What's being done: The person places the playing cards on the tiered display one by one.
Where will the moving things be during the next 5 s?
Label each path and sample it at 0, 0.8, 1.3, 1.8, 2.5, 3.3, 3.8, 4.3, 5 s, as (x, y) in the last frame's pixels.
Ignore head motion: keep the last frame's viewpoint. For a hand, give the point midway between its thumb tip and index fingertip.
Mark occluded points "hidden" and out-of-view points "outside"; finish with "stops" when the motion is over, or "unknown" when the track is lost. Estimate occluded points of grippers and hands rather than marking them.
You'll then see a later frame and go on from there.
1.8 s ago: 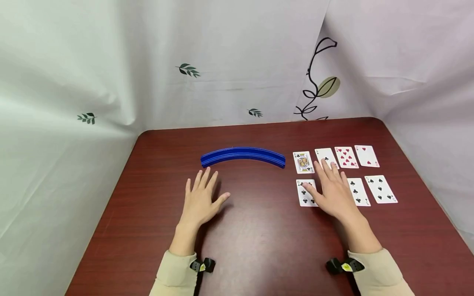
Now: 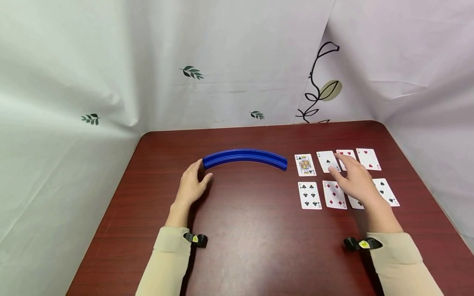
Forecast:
right hand: (332, 161) (342, 159) (346, 158) (351, 157) (356, 156) (364, 153) (368, 157) (368, 161) (372, 156)

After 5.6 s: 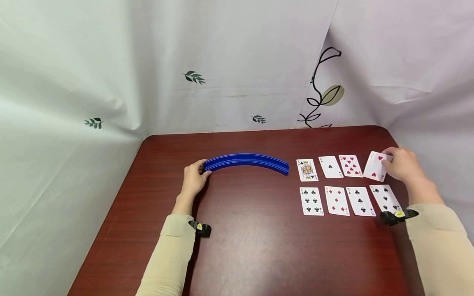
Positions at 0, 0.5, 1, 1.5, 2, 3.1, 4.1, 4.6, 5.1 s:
two of hearts playing card: (376, 166) (373, 157) (365, 148) (350, 147) (342, 146) (322, 143) (306, 144) (298, 144) (293, 145)
right hand: (388, 157) (385, 150) (377, 143) (361, 143) (354, 142) (330, 139) (313, 138) (304, 139) (298, 140)

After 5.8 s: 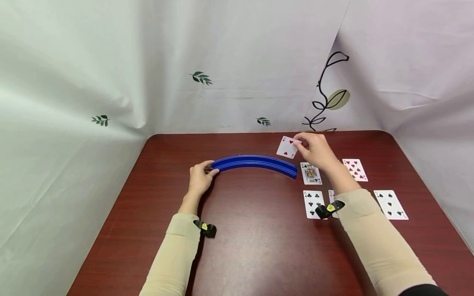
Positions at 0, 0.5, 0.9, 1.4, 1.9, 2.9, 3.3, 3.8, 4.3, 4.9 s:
two of hearts playing card: (288, 147) (282, 148) (276, 147) (269, 149) (262, 149) (253, 151) (249, 152) (244, 152) (239, 153) (229, 154)
right hand: (292, 142) (285, 142) (280, 142) (272, 143) (265, 144) (255, 147) (252, 147) (246, 147) (240, 147) (229, 148)

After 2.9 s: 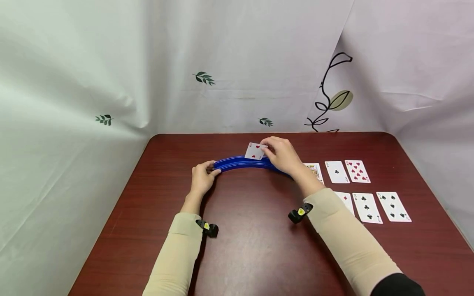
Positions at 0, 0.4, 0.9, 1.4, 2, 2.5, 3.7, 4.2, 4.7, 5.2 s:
two of hearts playing card: (256, 151) (252, 152) (246, 152) (241, 153) (231, 155) (226, 155) (224, 155) stops
right hand: (258, 147) (254, 147) (248, 147) (242, 148) (232, 149) (227, 149) (224, 148) (233, 150) (247, 151) (255, 151)

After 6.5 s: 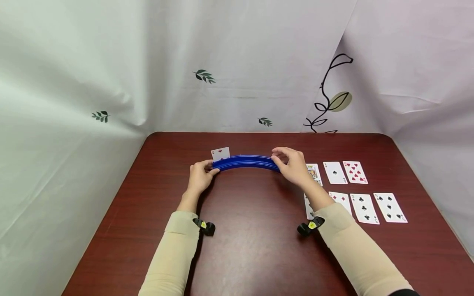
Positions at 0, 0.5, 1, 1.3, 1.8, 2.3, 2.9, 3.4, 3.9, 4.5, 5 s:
right hand: (270, 154) (275, 155) (283, 157) (285, 157) (291, 159) (300, 161) (309, 163) (316, 164) (321, 166) (334, 166) (343, 168)

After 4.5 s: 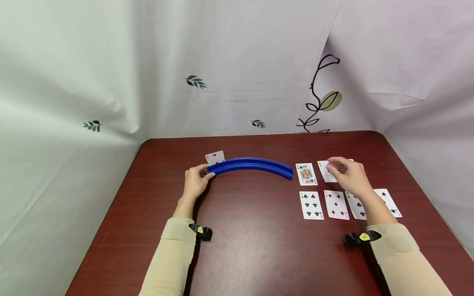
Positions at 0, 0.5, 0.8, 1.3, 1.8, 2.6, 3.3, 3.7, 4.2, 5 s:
five of spades playing card: (388, 202) (388, 202) (388, 202) (388, 202) (388, 202) (388, 202) (388, 202) (388, 202) (392, 202) (390, 192)
right hand: (327, 165) (337, 166) (342, 167) (353, 172) (360, 177) (373, 188) (378, 199) (382, 202) (390, 202) (400, 186)

